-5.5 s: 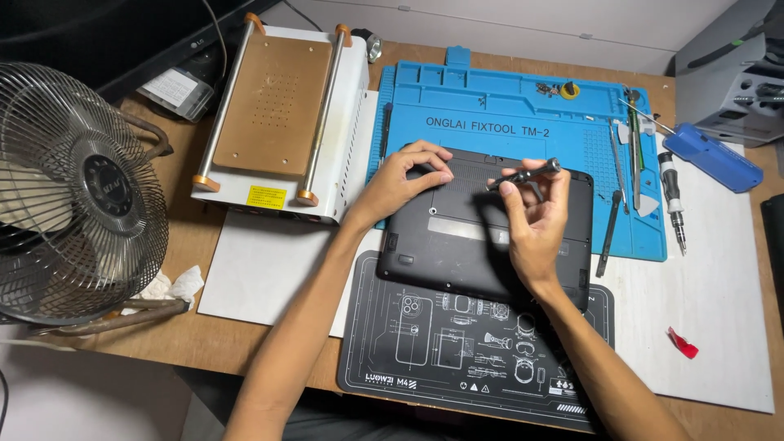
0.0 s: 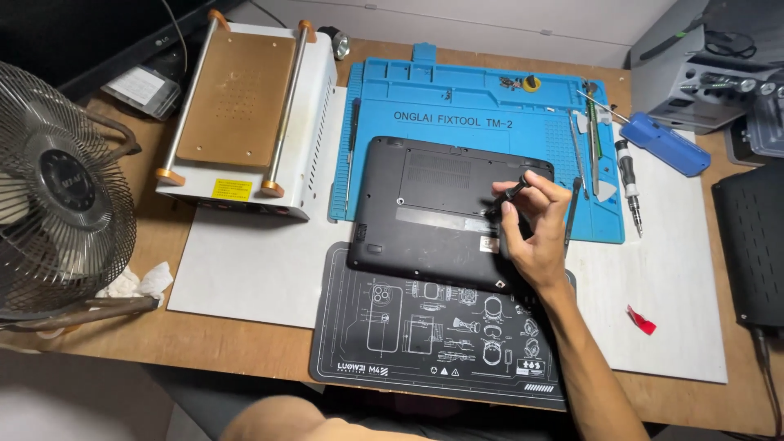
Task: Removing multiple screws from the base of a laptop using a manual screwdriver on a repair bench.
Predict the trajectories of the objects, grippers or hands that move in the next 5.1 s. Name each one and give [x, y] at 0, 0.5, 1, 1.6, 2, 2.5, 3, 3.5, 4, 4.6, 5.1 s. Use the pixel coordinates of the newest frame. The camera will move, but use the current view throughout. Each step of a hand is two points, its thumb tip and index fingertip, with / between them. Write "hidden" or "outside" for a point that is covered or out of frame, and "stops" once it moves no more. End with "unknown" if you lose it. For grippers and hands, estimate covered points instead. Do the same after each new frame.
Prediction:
black precision screwdriver with silver cap: [511, 192] [504, 204] stops

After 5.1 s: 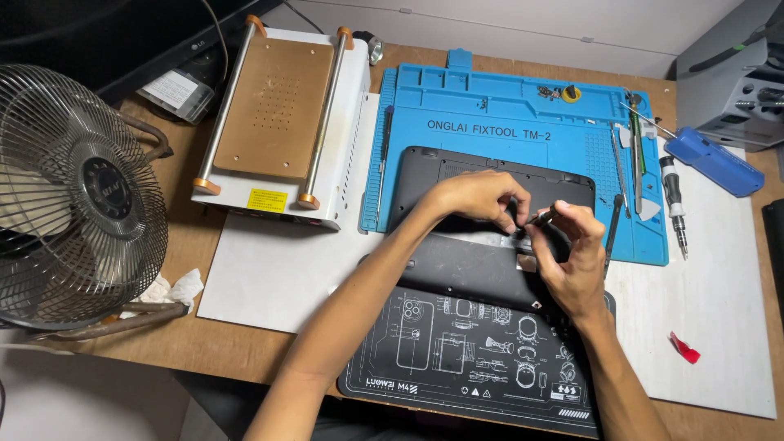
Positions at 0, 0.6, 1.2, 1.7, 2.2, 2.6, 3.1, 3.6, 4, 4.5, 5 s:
black precision screwdriver with silver cap: [540, 218] [541, 218] [544, 217] [544, 217] [547, 222] [551, 224] [636, 233] [634, 233] [624, 238] [630, 234] [638, 232]
left hand: [512, 233]/[522, 226] [513, 234]/[524, 226] [512, 234]/[523, 226] [512, 235]/[523, 227] [512, 235]/[524, 228] [516, 235]/[521, 230] [520, 227]/[514, 226] [521, 229]/[518, 222] [516, 184]/[511, 180] [477, 104]/[470, 110] [511, 148]/[503, 134]
right hand: [532, 230]/[563, 201] [534, 230]/[564, 201] [533, 231]/[568, 200] [534, 230]/[567, 201] [539, 231]/[581, 213] [543, 231]/[589, 216] [625, 239]/[672, 231] [625, 236]/[670, 223] [608, 233]/[658, 227] [608, 237]/[656, 229] [613, 235]/[664, 228]

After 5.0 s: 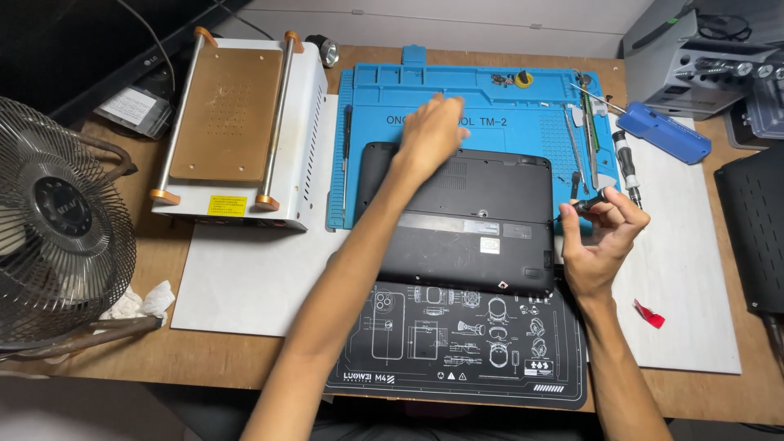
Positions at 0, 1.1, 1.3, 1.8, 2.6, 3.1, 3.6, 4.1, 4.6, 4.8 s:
left hand: [467, 135]/[459, 122] [584, 214]/[589, 198] [578, 205]/[578, 190] [578, 204]/[578, 197] [566, 196]/[568, 199] [542, 203]/[549, 201] [543, 205]/[545, 205] stops

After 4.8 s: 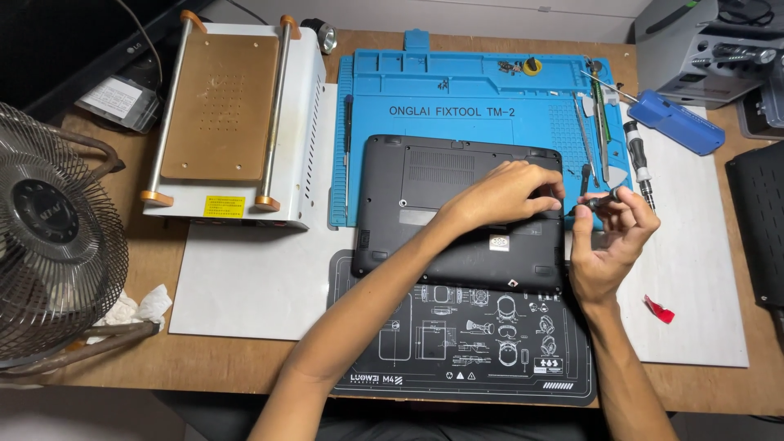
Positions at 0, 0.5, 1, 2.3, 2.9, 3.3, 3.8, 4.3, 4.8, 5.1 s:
black precision screwdriver with silver cap: [595, 203] [594, 204] [591, 203] [601, 214] [598, 218] [599, 214] [608, 219] stops
left hand: [557, 204]/[557, 204] [558, 206]/[556, 204] [557, 206]/[556, 204] [550, 213]/[549, 216] [548, 216]/[550, 219] [545, 217]/[546, 220] [548, 215]/[544, 219] [540, 204]/[534, 208] [541, 202]/[528, 202] [543, 200]/[526, 202]
right hand: [585, 211]/[623, 191] [580, 211]/[621, 194] [576, 212]/[618, 194] [588, 218]/[613, 205] [580, 220]/[609, 214] stops

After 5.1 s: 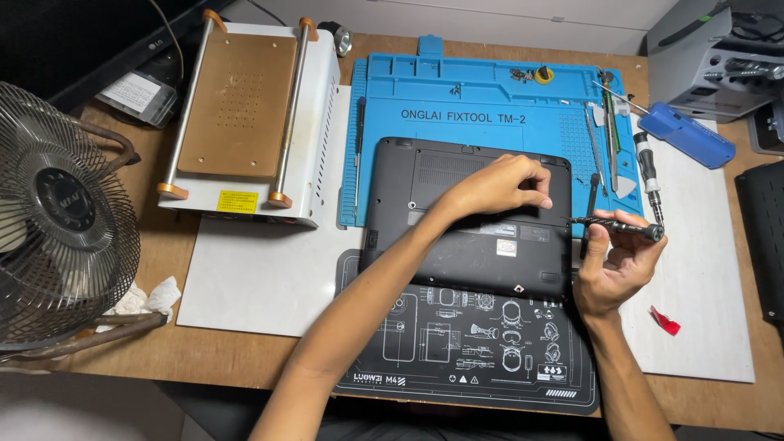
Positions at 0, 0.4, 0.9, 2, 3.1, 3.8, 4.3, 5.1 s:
black precision screwdriver with silver cap: [619, 227] [617, 227] [614, 227] [609, 225] [610, 224] [600, 229] [437, 217] [405, 230]
left hand: [553, 206]/[536, 207] [551, 208]/[534, 208] [551, 205]/[535, 206] [519, 143]/[507, 152] [415, 125]/[448, 132] unknown
right hand: [601, 225]/[621, 219] [599, 224]/[619, 218] [595, 224]/[615, 218] [591, 223]/[610, 216] [590, 223]/[608, 215] [577, 227]/[597, 218] [423, 226]/[425, 208] [399, 242]/[395, 222]

